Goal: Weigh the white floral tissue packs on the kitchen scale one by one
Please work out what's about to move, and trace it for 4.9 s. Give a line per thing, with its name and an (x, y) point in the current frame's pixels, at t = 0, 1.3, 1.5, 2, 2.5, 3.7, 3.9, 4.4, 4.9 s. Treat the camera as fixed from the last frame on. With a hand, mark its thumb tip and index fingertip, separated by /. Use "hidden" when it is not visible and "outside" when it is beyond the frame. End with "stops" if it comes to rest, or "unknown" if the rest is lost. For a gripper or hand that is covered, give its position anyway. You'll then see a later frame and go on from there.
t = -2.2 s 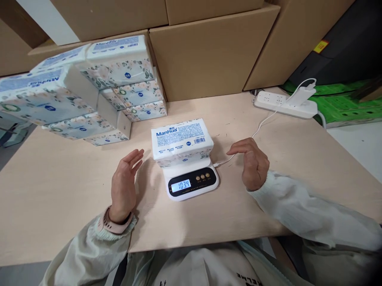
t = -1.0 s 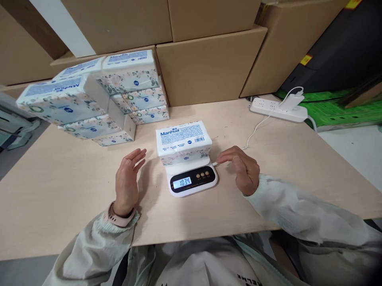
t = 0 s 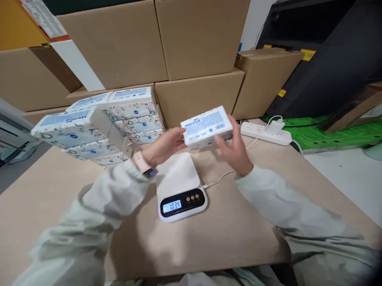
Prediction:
white floral tissue pack: (207, 130) (215, 132) stops
white floral tissue pack: (70, 129) (82, 134) (147, 156) (173, 165) stops
left hand: (190, 129)/(196, 134) (3, 140)/(62, 131) (111, 182)/(134, 158) (128, 178)/(139, 165) (127, 178)/(142, 169) (127, 178)/(141, 174) stops

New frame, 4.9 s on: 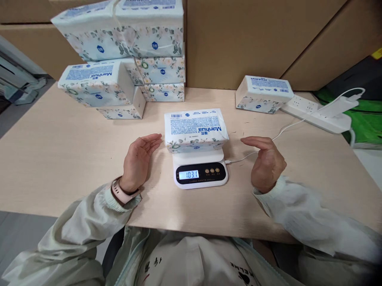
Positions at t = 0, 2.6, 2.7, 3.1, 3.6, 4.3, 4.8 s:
white floral tissue pack: (97, 84) (129, 87) (188, 118) (195, 129) stops
left hand: (140, 135)/(157, 136) (62, 105)/(113, 88) (152, 140)/(172, 115) (154, 142)/(162, 126) (144, 137)/(156, 132) stops

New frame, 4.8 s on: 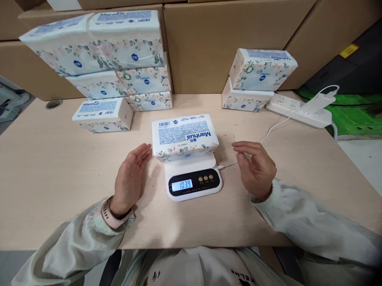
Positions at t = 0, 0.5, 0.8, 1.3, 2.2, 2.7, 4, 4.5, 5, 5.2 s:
white floral tissue pack: (184, 137) (184, 137) (184, 137) (184, 137) (184, 137) (186, 135) (284, 36) stops
white floral tissue pack: (103, 114) (103, 114) (103, 114) (103, 114) (103, 114) (103, 114) (103, 114) (126, 117) (188, 140) (188, 140)
left hand: (133, 152)/(147, 145) (135, 151)/(147, 144) (136, 151)/(146, 144) (136, 150)/(147, 144) (132, 152)/(144, 150) (153, 141)/(172, 139) (50, 103)/(55, 104) (74, 134)/(114, 114) (133, 159)/(132, 133) (112, 158)/(120, 138)
right hand: (238, 155)/(232, 150) (237, 155)/(233, 150) (237, 154)/(232, 149) (236, 155)/(231, 150) (237, 153)/(229, 149) (202, 157)/(215, 118) (128, 99)/(136, 111) (141, 105)/(130, 97) (242, 142)/(231, 126) (256, 146)/(248, 132)

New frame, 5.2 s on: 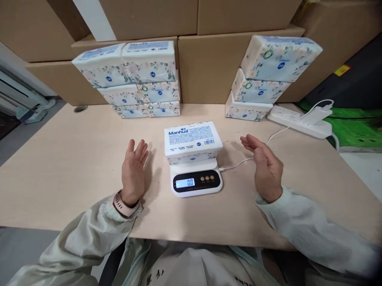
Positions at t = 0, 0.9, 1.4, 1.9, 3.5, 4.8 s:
white floral tissue pack: (193, 142) (193, 142) (193, 142) (193, 142) (249, 119) (250, 120)
white floral tissue pack: (149, 62) (149, 62) (149, 62) (149, 62) (149, 62) (178, 97)
left hand: (130, 153)/(136, 139) (139, 150)/(145, 146) (142, 151)/(146, 148) (141, 151)/(147, 149) (235, 111)/(239, 117) (142, 111)/(151, 107)
right hand: (253, 150)/(246, 138) (263, 157)/(253, 141) (270, 161)/(253, 145) (273, 163)/(250, 146) (252, 123)/(267, 109) (202, 106)/(192, 95)

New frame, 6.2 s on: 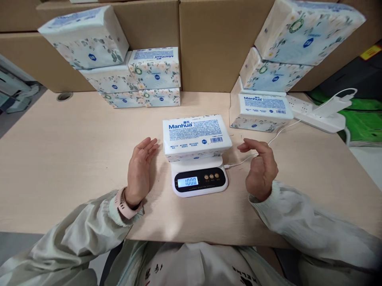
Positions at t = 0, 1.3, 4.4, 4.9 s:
white floral tissue pack: (154, 68) (154, 68) (154, 68) (164, 69)
left hand: (140, 147)/(150, 140) (144, 147)/(150, 142) (145, 90)/(131, 78) (139, 74)/(149, 66)

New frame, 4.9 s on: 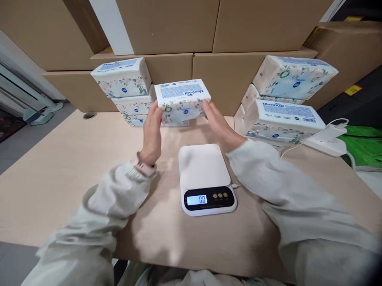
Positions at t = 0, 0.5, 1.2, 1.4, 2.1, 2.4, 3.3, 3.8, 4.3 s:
white floral tissue pack: (182, 100) (206, 159) (205, 158) (205, 158) (205, 158) (205, 158) (205, 158) (304, 97) (310, 92)
left hand: (164, 106)/(171, 99) (180, 184)/(182, 159) (157, 162)/(161, 156) (158, 162)/(161, 156) (158, 161)/(160, 157) (157, 162)/(159, 156) (155, 168)/(166, 155) (272, 139)/(276, 110) unknown
right hand: (203, 96)/(195, 95) (230, 180)/(221, 161) (259, 177)/(255, 174) (257, 176)/(254, 171) (257, 175)/(253, 171) (256, 176)/(253, 171) (239, 175)/(237, 153) (324, 131)/(321, 93) (326, 104)/(357, 78)

